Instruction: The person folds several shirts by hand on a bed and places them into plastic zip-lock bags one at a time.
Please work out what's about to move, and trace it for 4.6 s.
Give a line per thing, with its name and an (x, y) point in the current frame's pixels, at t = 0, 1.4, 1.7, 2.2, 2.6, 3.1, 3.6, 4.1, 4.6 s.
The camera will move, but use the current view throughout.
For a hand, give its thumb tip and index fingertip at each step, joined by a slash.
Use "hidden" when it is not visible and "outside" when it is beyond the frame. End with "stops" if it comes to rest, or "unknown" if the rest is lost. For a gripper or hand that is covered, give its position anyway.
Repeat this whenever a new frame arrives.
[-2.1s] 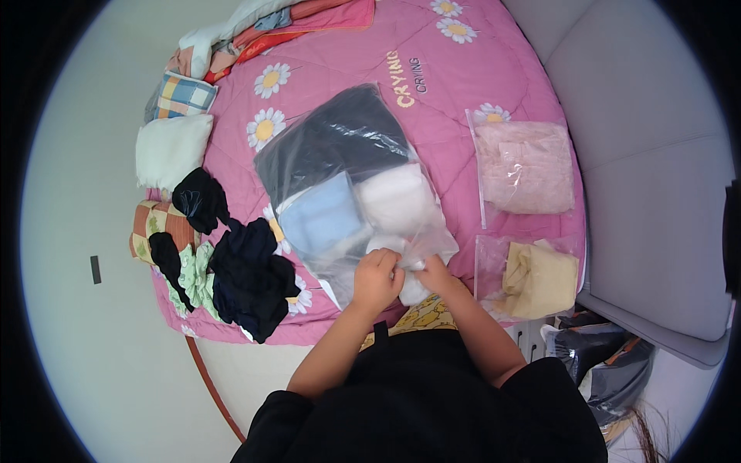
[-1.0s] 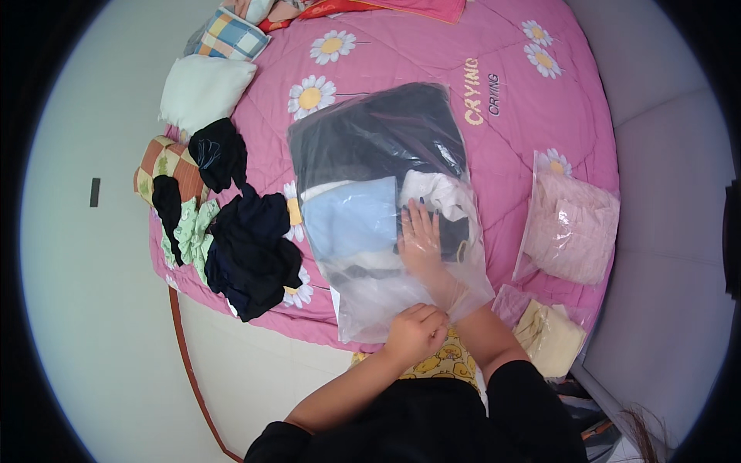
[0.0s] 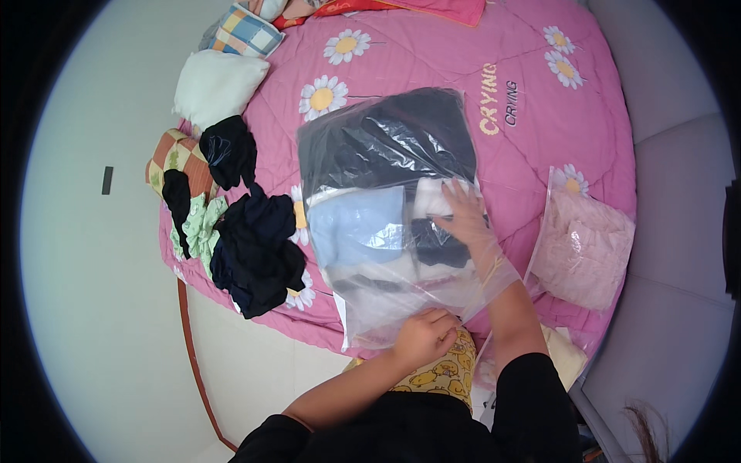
large clear zip-lock bag of clothes: (394, 214) (407, 204) stops
black T-shirt with blue bow print: (228, 152) (228, 152) (228, 152) (228, 152) (228, 152) (228, 152) (228, 152) (228, 152) (200, 164)
left hand: (450, 330)/(453, 326) (341, 287)/(338, 274) (282, 282)/(270, 262) (284, 310)/(279, 299) (260, 327)/(256, 318) (239, 292)/(238, 285) (232, 276)/(234, 272) (218, 280)/(220, 278) (220, 254)/(227, 254)
right hand: (435, 221)/(445, 187) (501, 300)/(502, 300) (422, 320)/(438, 302) (366, 344)/(372, 329) (323, 325)/(327, 311) (292, 297)/(299, 284) (262, 264)/(270, 254) (252, 198)/(260, 185) (225, 240)/(233, 238)

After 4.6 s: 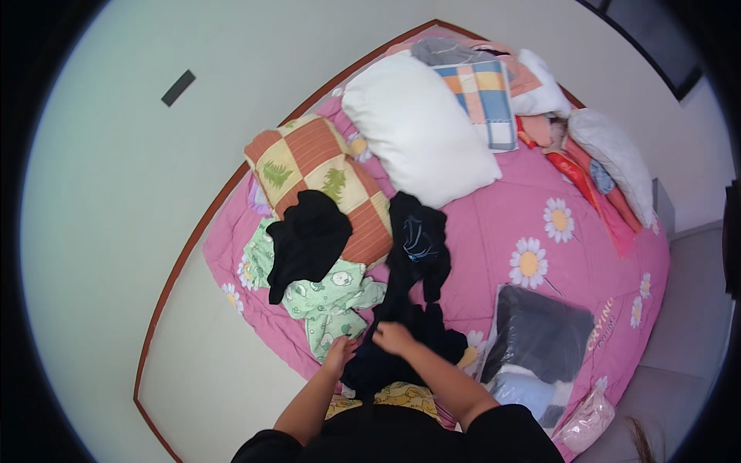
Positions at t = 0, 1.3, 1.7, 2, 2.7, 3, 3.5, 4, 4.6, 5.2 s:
black T-shirt with blue bow print: (415, 252) (330, 390) (332, 389) (326, 401) (315, 391) (317, 399) (310, 394) (315, 393) (289, 395) (271, 377)
left hand: (348, 338)/(351, 337) (338, 355)/(348, 353) (340, 367)/(344, 361) (331, 375)/(334, 372) (311, 346)/(314, 340) (319, 387)/(314, 371) (298, 367)/(298, 360) (288, 371)/(288, 362) (267, 403)/(270, 395) (242, 356)/(240, 346)
right hand: (374, 336)/(381, 335) (359, 398)/(356, 374) (327, 386)/(346, 382) (350, 372)/(371, 368) (339, 377)/(340, 360) (348, 375)/(359, 363) (357, 373)/(369, 370) (398, 381)/(401, 374) (343, 356)/(349, 332) (335, 355)/(336, 342)

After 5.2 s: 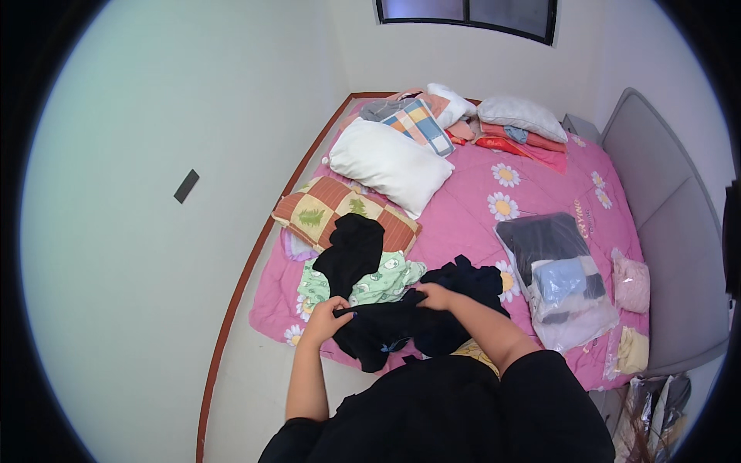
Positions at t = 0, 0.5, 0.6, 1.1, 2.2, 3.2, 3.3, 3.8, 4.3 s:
black T-shirt with blue bow print: (380, 328) (408, 246) (413, 245) (402, 273) (404, 283) (404, 297) (404, 296) (404, 310) (413, 314)
left hand: (350, 321)/(345, 312) (314, 233)/(315, 232) (321, 230)/(326, 230) (322, 237)/(327, 237) (323, 238)/(326, 239) (340, 303)/(342, 299) (340, 305)/(342, 299) (388, 306)/(392, 306) (408, 310)/(406, 302)
right hand: (413, 309)/(409, 300) (466, 222)/(466, 212) (472, 229)/(468, 220) (471, 238)/(468, 230) (462, 255)/(462, 252) (467, 279)/(461, 278) (463, 280)/(456, 279) (422, 310)/(411, 308) (422, 311)/(418, 302)

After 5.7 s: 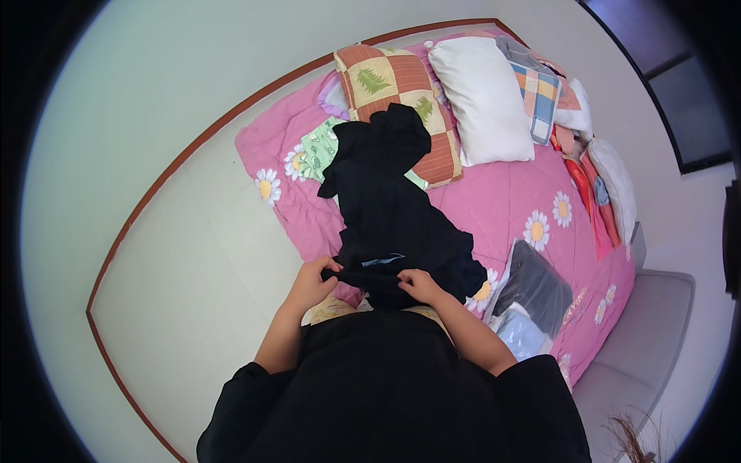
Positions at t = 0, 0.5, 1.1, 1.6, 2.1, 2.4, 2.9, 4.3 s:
black T-shirt with blue bow print: (377, 262) (373, 256) (375, 266) (363, 263) (372, 230) (456, 174) (598, 208) (447, 236)
left hand: (333, 278)/(335, 270) (325, 271)/(326, 265) (341, 292)/(340, 290) (342, 298)/(339, 295) (328, 243)/(330, 233) (436, 119)/(446, 110) (569, 149)/(584, 141) (407, 270)/(408, 276)
right hand: (401, 285)/(400, 279) (394, 264)/(393, 260) (392, 260)/(389, 254) (369, 265)/(363, 259) (409, 228)/(411, 218) (528, 158)/(531, 150) (607, 247)/(620, 246) (413, 290)/(413, 280)

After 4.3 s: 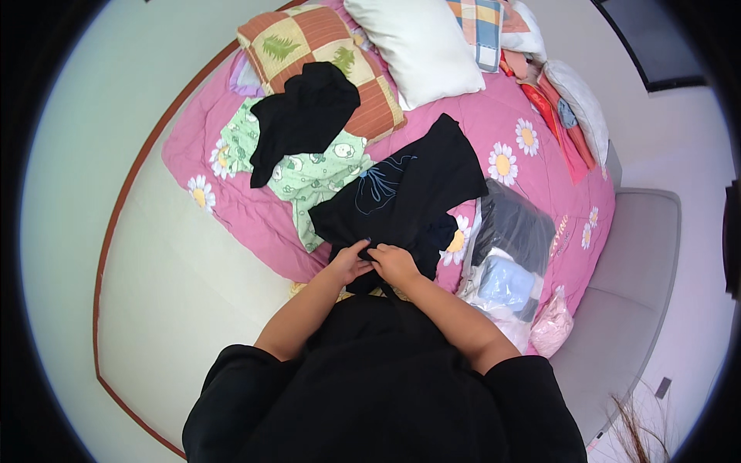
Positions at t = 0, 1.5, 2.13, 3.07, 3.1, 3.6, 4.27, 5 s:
black T-shirt with blue bow print: (399, 194) (413, 188) (407, 184) (419, 185) (418, 185) (408, 187) stops
left hand: (364, 241)/(368, 247) (401, 234)/(394, 214) (397, 242)/(377, 212) stops
right hand: (375, 263)/(372, 253) (416, 246)/(413, 238) (440, 137)/(444, 131) (473, 133)/(472, 136) (468, 131)/(468, 135) (457, 160)/(458, 142) (470, 135)/(472, 136) (482, 154)/(481, 158)

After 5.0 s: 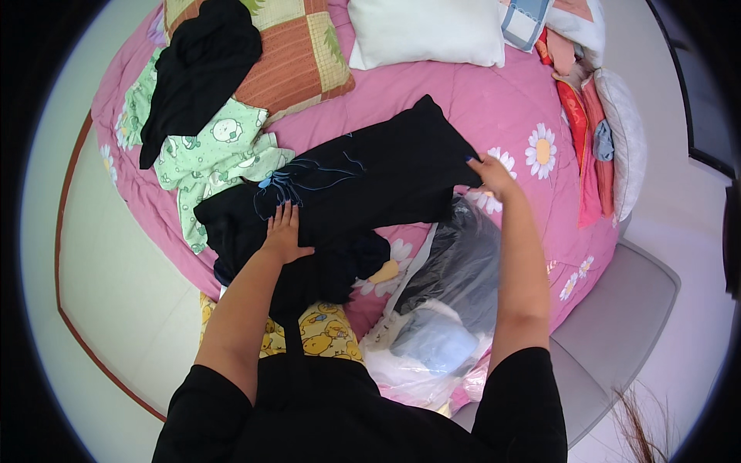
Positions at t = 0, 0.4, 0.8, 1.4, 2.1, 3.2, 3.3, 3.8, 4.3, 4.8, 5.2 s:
black T-shirt with blue bow print: (342, 185) (336, 187) (323, 199) (317, 205) (298, 270) (259, 241) (259, 242) (260, 241) (262, 241) (272, 234) (273, 234)
right hand: (466, 161)/(464, 165) (441, 208)/(449, 203) (436, 215)/(446, 207) (462, 208)/(468, 203) (520, 280)/(525, 278) (414, 294)/(422, 294) (412, 295)/(420, 296) (399, 304)/(399, 303) (391, 314)/(400, 309) (381, 306)/(391, 302) (382, 269)/(390, 262)

